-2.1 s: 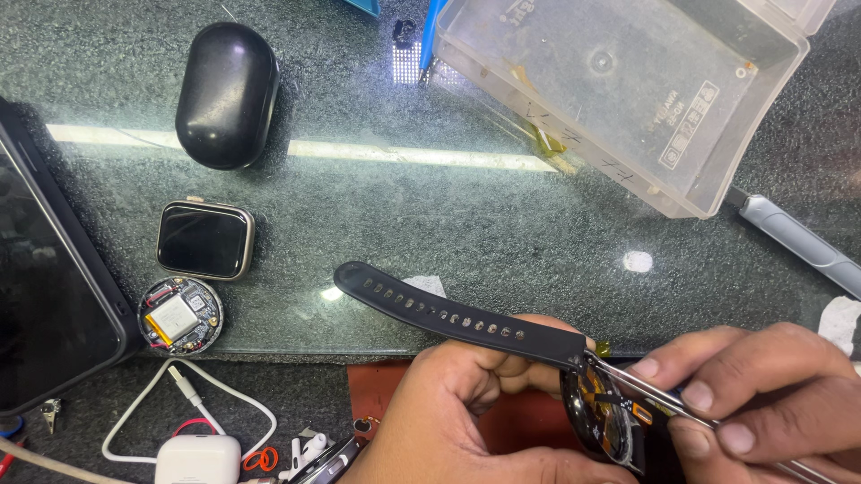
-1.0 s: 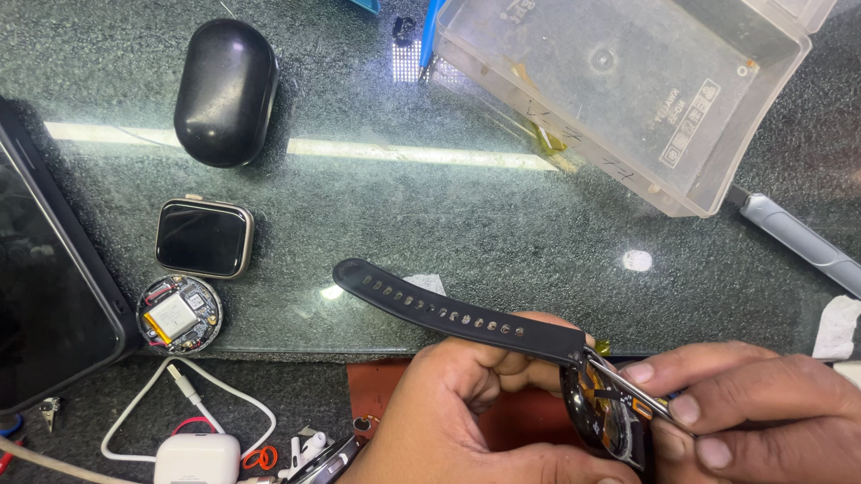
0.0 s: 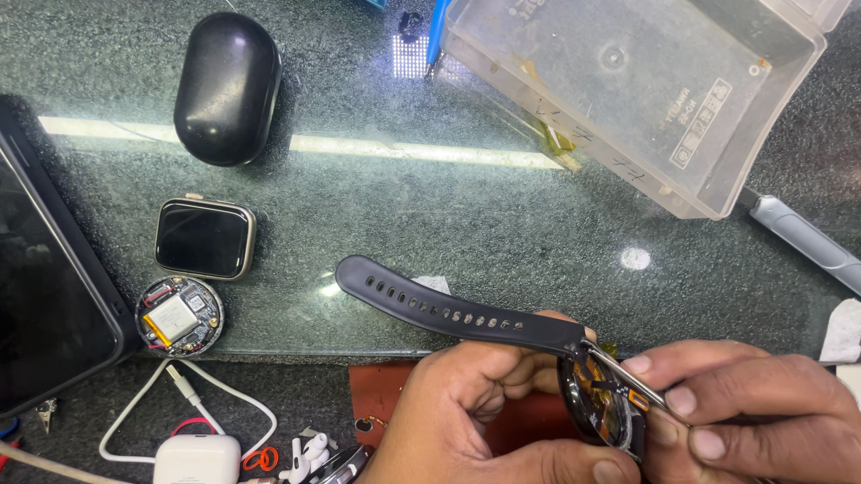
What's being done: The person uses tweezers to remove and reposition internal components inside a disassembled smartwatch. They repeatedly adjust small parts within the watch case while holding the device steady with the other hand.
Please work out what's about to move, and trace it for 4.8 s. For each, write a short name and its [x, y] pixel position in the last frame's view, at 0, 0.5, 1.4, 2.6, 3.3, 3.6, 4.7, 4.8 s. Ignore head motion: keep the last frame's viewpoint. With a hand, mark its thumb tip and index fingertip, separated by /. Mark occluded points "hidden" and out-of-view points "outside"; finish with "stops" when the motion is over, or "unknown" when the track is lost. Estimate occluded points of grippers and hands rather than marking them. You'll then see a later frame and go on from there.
metal tweezers: [722, 444] [724, 446] [723, 447] [721, 431] [759, 414] [751, 424] [741, 433] [741, 435]
left hand: [611, 457]/[601, 347] [618, 462]/[605, 345] [619, 469]/[610, 351] [623, 448]/[615, 348] [616, 459]/[611, 352] stops
right hand: [683, 426]/[706, 398] [686, 436]/[717, 412] [656, 407]/[712, 410] [662, 400]/[717, 402] [673, 384]/[718, 353] [656, 380]/[694, 371] [659, 401]/[694, 374] [658, 417]/[671, 385]

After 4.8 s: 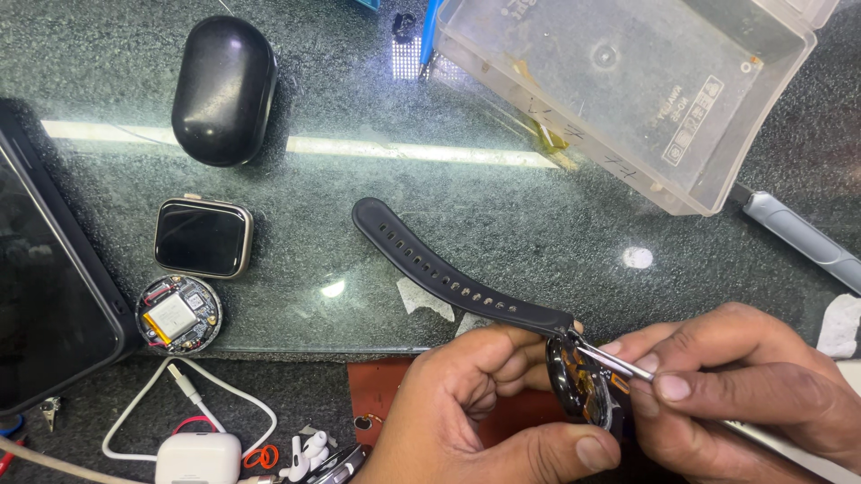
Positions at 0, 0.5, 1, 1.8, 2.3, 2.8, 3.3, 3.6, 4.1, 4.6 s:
right hand: [650, 407]/[661, 375] [640, 389]/[679, 373] [634, 391]/[687, 363] [626, 397]/[667, 368] [648, 427]/[655, 380] [673, 410]/[650, 381] [655, 417]/[666, 369] [683, 399]/[663, 378] [672, 388]/[635, 376] [656, 414]/[656, 370]

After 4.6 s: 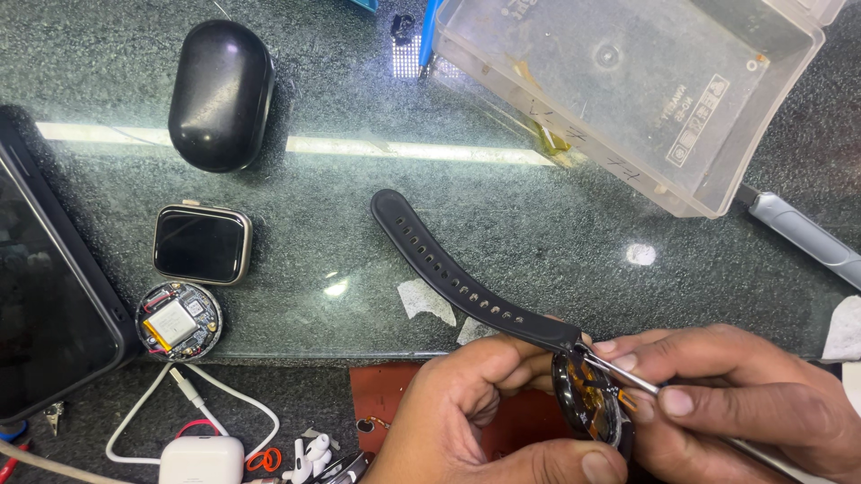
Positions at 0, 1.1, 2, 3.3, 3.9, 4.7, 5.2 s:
round black smartwatch with strap: [589, 398] [586, 398] [588, 404] [587, 401] [586, 406] [600, 411] [591, 397]
metal tweezers: [732, 440] [723, 446] [724, 453] [725, 459] [772, 449] [852, 412] [771, 435]
left hand: [605, 451]/[609, 354] [602, 453]/[611, 353] [607, 461]/[621, 373] [608, 466]/[622, 381] [605, 474]/[618, 376] [619, 483]/[617, 387] [606, 470]/[603, 370]
right hand: [661, 421]/[661, 376] [669, 425]/[647, 398] [640, 439]/[634, 403] [630, 430]/[655, 396] [684, 409]/[710, 382] [753, 378]/[703, 361] [677, 419]/[719, 406]

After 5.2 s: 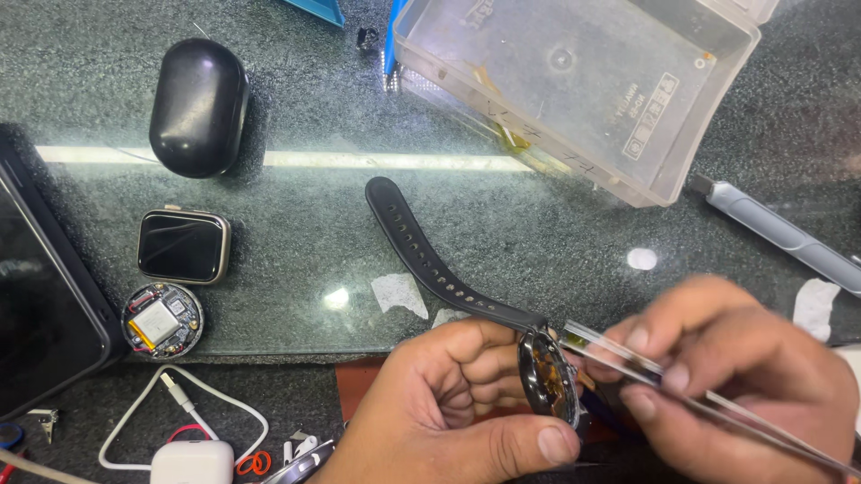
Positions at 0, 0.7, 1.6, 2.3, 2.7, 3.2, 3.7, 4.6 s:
metal tweezers: [720, 407] [749, 379] [678, 436] [665, 444] [668, 452] [668, 450] [671, 443] [749, 441]
left hand: [559, 445]/[564, 354] [552, 431]/[565, 367] [560, 434]/[571, 364] [557, 425]/[570, 362] [564, 426]/[571, 367] [565, 428]/[574, 368] [556, 422]/[573, 365] [564, 432]/[582, 375]
right hand: [637, 399]/[670, 383] [725, 350]/[700, 336] [602, 437]/[631, 413] [582, 436]/[616, 425] [578, 437]/[615, 435] [577, 437]/[614, 430] [584, 430]/[618, 427] [633, 412]/[688, 412]

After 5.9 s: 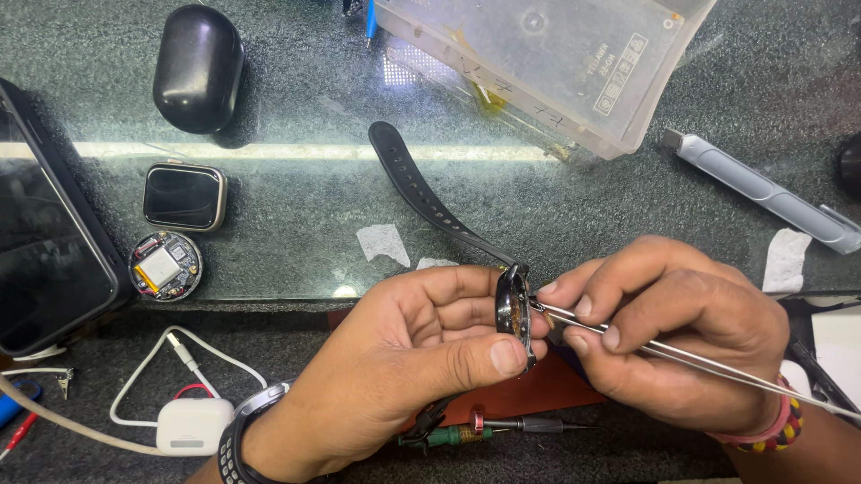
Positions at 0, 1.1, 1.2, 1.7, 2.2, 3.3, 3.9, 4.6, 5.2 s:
metal tweezers: [693, 359] [645, 387] [643, 387] [643, 388] [642, 387] [661, 376] [669, 372] [690, 354] [733, 344]
left hand: [510, 344]/[537, 301] [513, 343]/[529, 303] [513, 341]/[530, 302] [515, 338]/[535, 300] [515, 338]/[534, 300] [510, 343]/[530, 299] [512, 358]/[535, 298] [526, 356]/[550, 293] [507, 346]/[548, 292]
right hand: [573, 341]/[615, 339] [552, 365]/[579, 354] [549, 358]/[579, 351] [546, 358]/[576, 348] [543, 356]/[579, 351] [556, 347]/[596, 343] [555, 348]/[595, 341] [574, 333]/[622, 330] [616, 319]/[664, 317]

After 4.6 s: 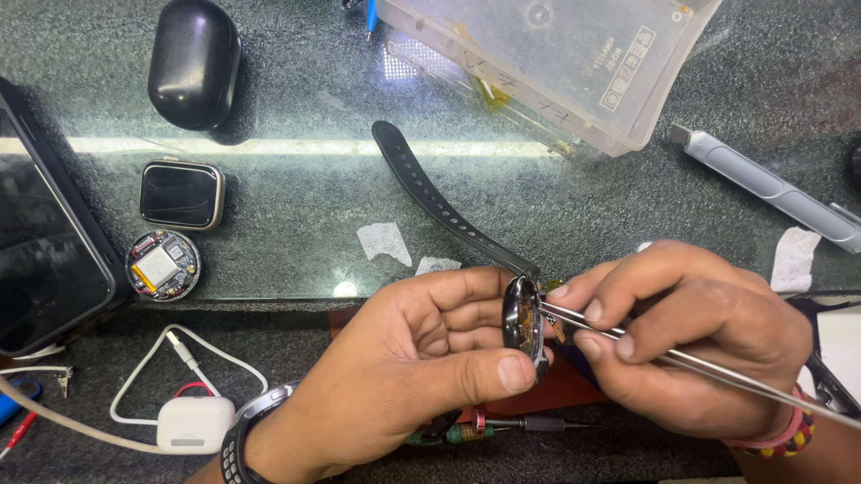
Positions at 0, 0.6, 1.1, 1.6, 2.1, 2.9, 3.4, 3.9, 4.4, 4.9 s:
round black smartwatch with strap: [523, 317] [519, 321] [495, 276] [470, 216] [459, 201] [467, 207] [463, 200] [458, 206] [381, 192] [416, 281]
metal tweezers: [697, 364] [741, 354] [753, 360] [757, 379] [756, 383] [755, 381] [748, 384] [742, 391] [743, 387] [736, 347]
left hand: [527, 366]/[553, 301] [507, 357]/[551, 300] [512, 341]/[489, 253] [480, 258]/[397, 246] [466, 242]/[400, 200] [474, 249]/[435, 203] [464, 248]/[428, 175] [478, 253]/[455, 201] [337, 246]/[401, 179] [396, 344]/[432, 210]
right hand: [578, 342]/[627, 339] [620, 327]/[670, 326] [620, 313]/[666, 322] [615, 314]/[665, 328] [611, 316]/[661, 330] [608, 315]/[659, 330] [599, 323]/[650, 333] [600, 326]/[647, 338] [598, 323]/[648, 334] [626, 315]/[670, 305]

